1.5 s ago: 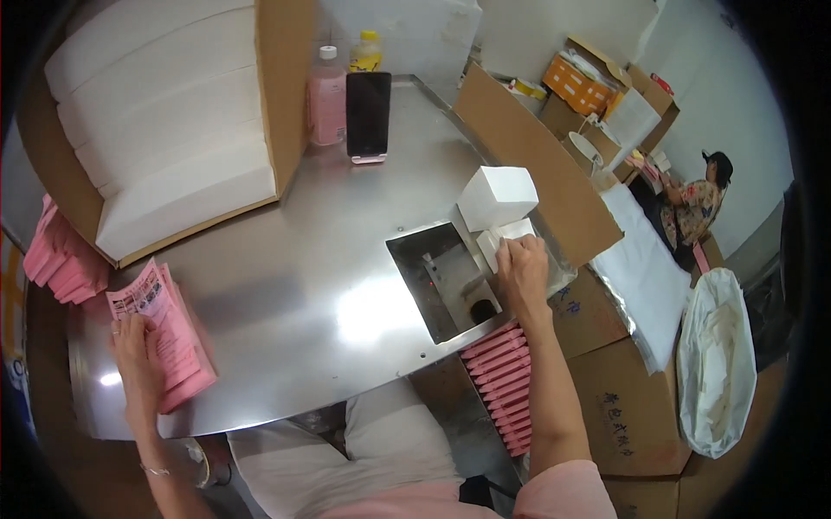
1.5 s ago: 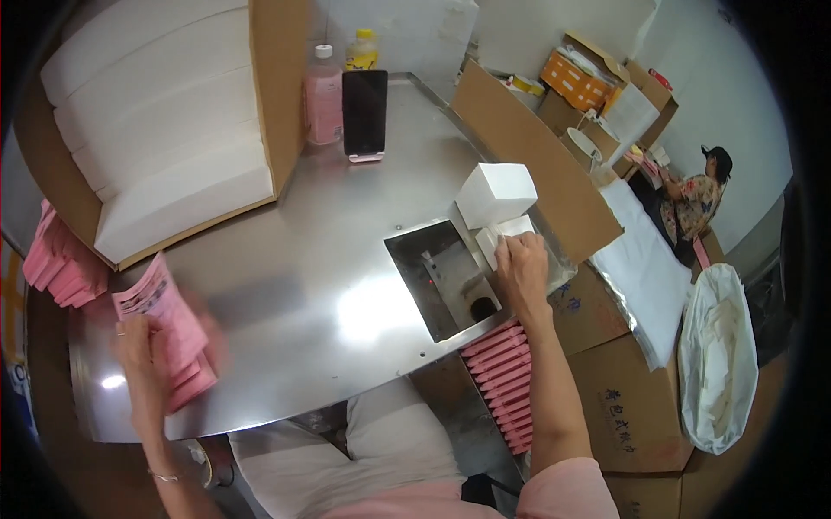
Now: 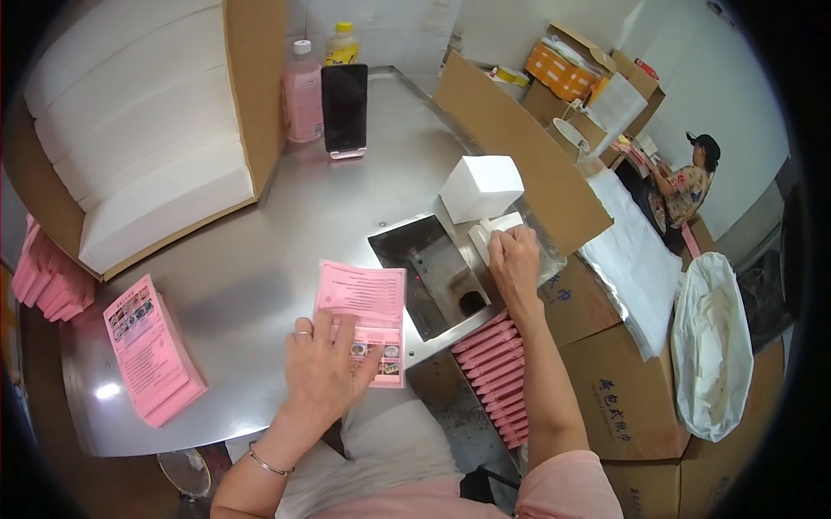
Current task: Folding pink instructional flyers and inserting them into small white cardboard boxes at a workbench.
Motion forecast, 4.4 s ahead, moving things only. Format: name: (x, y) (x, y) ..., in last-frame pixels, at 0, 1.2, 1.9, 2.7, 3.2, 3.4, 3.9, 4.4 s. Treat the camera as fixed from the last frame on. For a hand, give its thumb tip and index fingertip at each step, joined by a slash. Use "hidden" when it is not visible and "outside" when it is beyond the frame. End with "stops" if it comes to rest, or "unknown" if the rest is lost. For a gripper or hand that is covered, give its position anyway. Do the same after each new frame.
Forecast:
pink printed sleeve: (362, 318) (448, 279) hidden hidden hidden hidden hidden hidden
pink printed sleeve: (145, 344) (146, 334) (326, 291) (357, 305) (413, 284) (452, 282) (452, 282) hidden
pink printed sleeve: hidden hidden (148, 349) (148, 349) (148, 349) (149, 342) (315, 311) (370, 325)
small white tissue bundle: hidden hidden (497, 239) (357, 359) hidden hidden hidden hidden
small white tissue bundle: hidden hidden hidden hidden (487, 175) (480, 181) (495, 194) (453, 218)
left hand: (374, 352)/(350, 324) (137, 360)/(134, 353) (357, 356)/(328, 301) (356, 370)/(344, 313) (258, 399)/(266, 378) (146, 379)/(140, 365) (323, 355)/(312, 344) (365, 357)/(356, 336)
right hand: (495, 241)/(494, 236) (492, 249)/(497, 242) (344, 347)/(339, 328) (367, 374)/(354, 354) (437, 269)/(442, 255) (470, 196)/(487, 172) (489, 205)/(495, 203) (449, 260)/(441, 230)

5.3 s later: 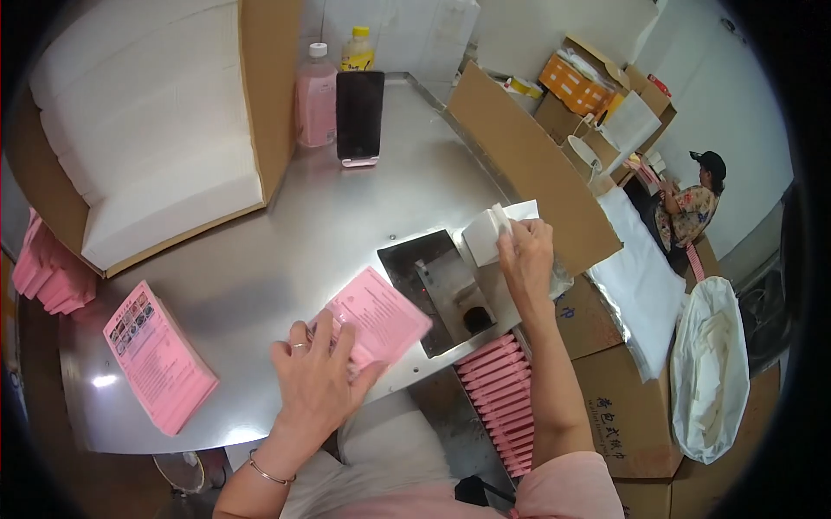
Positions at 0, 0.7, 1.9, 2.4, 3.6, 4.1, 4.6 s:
pink printed sleeve: (370, 324) (424, 280) hidden hidden hidden hidden hidden
pink printed sleeve: (156, 356) (156, 356) (359, 333) (335, 324) (366, 293) (448, 297) (448, 297)
pink printed sleeve: hidden hidden (158, 362) (158, 362) (158, 362) (158, 358) (382, 341)
small white tissue bundle: hidden (515, 230) (363, 357) hidden hidden hidden hidden
left hand: (367, 366)/(349, 332) (333, 396)/(335, 353) (362, 388)/(351, 344) (351, 362)/(325, 325) (367, 373)/(368, 310) (145, 372)/(140, 363) (373, 370)/(372, 353)
right hand: (504, 237)/(505, 223) (416, 301)/(418, 293) (401, 361)/(386, 338) (477, 255)/(485, 230) (365, 323)/(362, 300) (490, 238)/(496, 227) (492, 248)/(492, 228)

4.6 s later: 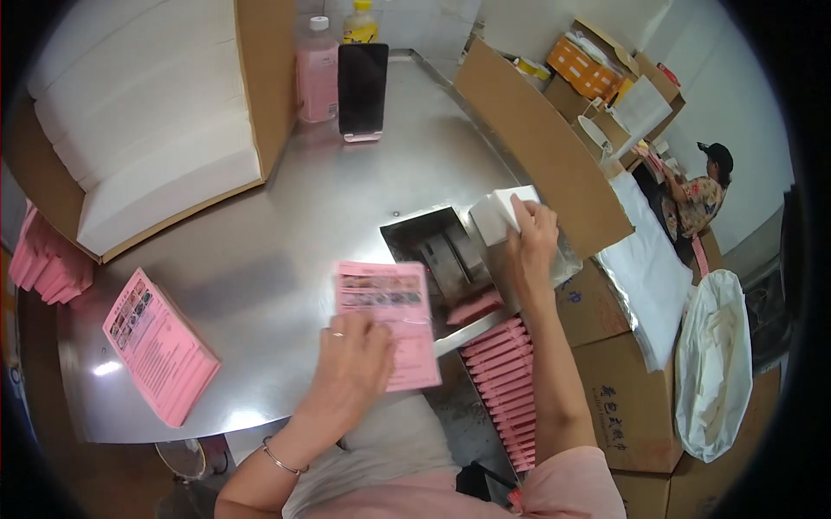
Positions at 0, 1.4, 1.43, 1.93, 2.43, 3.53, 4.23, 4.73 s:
pink printed sleeve: (387, 322) (382, 283) (377, 270) (458, 275) (458, 275) hidden hidden hidden
pink printed sleeve: (157, 346) (157, 346) (157, 346) (158, 343) (386, 309) (383, 315) (430, 264) (460, 273)
pink printed sleeve: hidden hidden hidden hidden (166, 350) (166, 350) (166, 350) (164, 322)
small white tissue bundle: hidden (512, 214) (512, 214) (512, 204) (366, 344) hidden hidden hidden
small white tissue bundle: hidden hidden hidden hidden hidden hidden (511, 226) (498, 215)
left hand: (377, 352)/(376, 334) (382, 362)/(374, 295) (390, 363)/(380, 294) (137, 371)/(128, 366) (377, 370)/(374, 323) (383, 347)/(364, 315) (351, 378)/(359, 337) (156, 363)/(149, 345)
right hand: (502, 226)/(503, 205) (375, 324)/(369, 301) (374, 306)/(370, 284) (496, 224)/(505, 212) (389, 368)/(373, 336) (505, 228)/(504, 224) (434, 271)/(435, 266) (488, 230)/(495, 225)

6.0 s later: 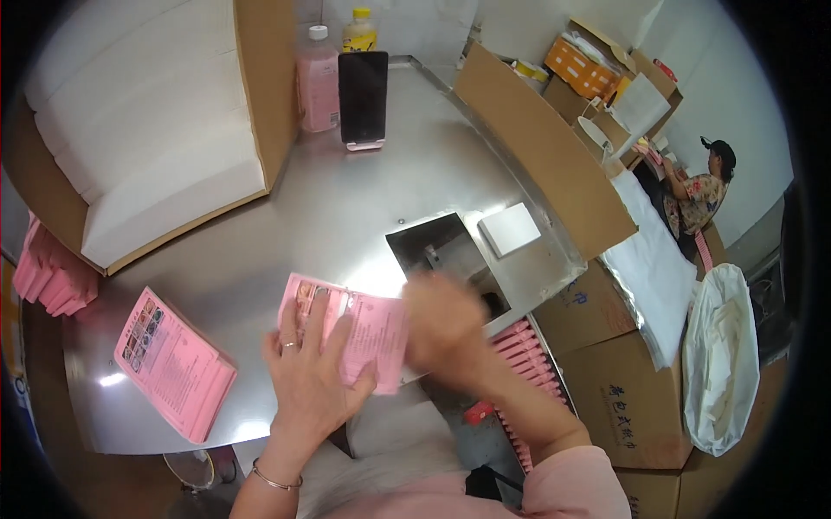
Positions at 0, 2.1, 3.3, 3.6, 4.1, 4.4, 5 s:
long white tissue stack: hidden (109, 20) (107, 14) (78, 158) (292, 243) (274, 242) (254, 249)
short white tissue stack: hidden hidden hidden hidden hidden (383, 175) (479, 142)
left hand: (365, 365)/(346, 320) (70, 299)/(55, 230) unknown
right hand: (405, 309)/(404, 290) (175, 97)/(204, 31) (169, 6)/outside (204, 137)/(230, 30) (402, 233)/(397, 179) (382, 235)/(395, 190) (342, 254)/(341, 197)

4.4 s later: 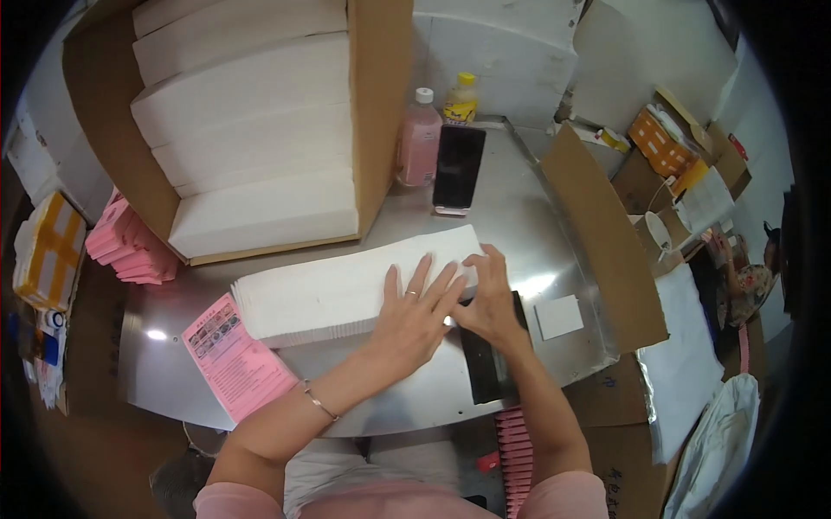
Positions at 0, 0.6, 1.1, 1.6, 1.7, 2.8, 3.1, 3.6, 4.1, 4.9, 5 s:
pink printed sleeve: (236, 359) (236, 359) (236, 359) (236, 359) (236, 359) (236, 359) (236, 359) (236, 359) (237, 346) (441, 364) (427, 354)
small white tissue bundle: (558, 317) (558, 317) (558, 317) (558, 317) (558, 317) (587, 247) (601, 326) (639, 313) (590, 303) (430, 411) (433, 392)
long white tissue stack: (357, 288) (339, 291) (300, 298) (354, 284) (364, 276) (467, 241) (507, 249) (557, 231) stops
short white tissue stack: (461, 253) (548, 237) (548, 237) (548, 237) (548, 237) (559, 245) (586, 304) (574, 317) stops
short white tissue stack: hidden (422, 263) (507, 237) (507, 237) (507, 237) (522, 242) (553, 280) (571, 278) stops
left hand: (438, 327)/(451, 278) (408, 331)/(412, 279) (393, 341)/(396, 292) (334, 275)/(291, 258) (372, 272)/(318, 253) (430, 237)/(428, 242) (479, 230)/(476, 236) (525, 230)/(507, 215) (245, 355)/(225, 327) (423, 413)/(422, 372) (424, 413)/(418, 356)
right hand: (449, 299)/(468, 263) (411, 307)/(421, 261) (449, 294)/(439, 251) (385, 319)/(391, 259) (383, 312)/(399, 268) (580, 257)/(572, 253) (589, 333)/(578, 336) (610, 338)/(616, 325) (572, 320)/(578, 301) (449, 419)/(441, 399) (433, 402)/(431, 381)

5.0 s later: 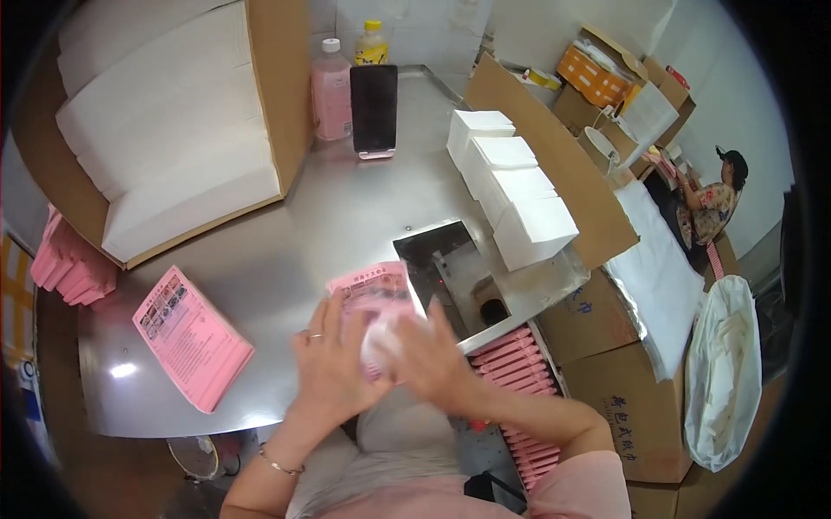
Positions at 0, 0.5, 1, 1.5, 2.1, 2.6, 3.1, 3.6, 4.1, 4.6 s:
pink printed sleeve: (371, 305) (371, 322) (383, 305) (433, 289) (473, 302) hidden hidden hidden hidden hidden
pink printed sleeve: (191, 337) (191, 337) (191, 337) (191, 337) (365, 329) (377, 324) (371, 324) (385, 325) (393, 271) (465, 287)
small white tissue bundle: (545, 218) (537, 214) (384, 348) hidden hidden hidden hidden hidden hidden hidden
small white tissue bundle: hidden hidden (535, 220) (535, 220) (538, 216) (366, 378) hidden hidden hidden hidden
left hand: (388, 374)/(363, 309) (387, 347)/(362, 312) (371, 362)/(367, 312) (290, 379)/(295, 350) (355, 357)/(353, 347) (371, 386)/(362, 333) (377, 361)/(357, 322) (384, 358)/(375, 327) (379, 368)/(377, 310) (186, 362)/(181, 346)
right hand: (392, 358)/(383, 334) (526, 234)/(534, 220) (417, 362)/(404, 344) (449, 290)/(450, 287) (527, 228)/(530, 224) (396, 379)/(383, 361) (510, 242)/(519, 223) (531, 238)/(534, 226) (391, 301)/(390, 284) (517, 236)/(523, 222)

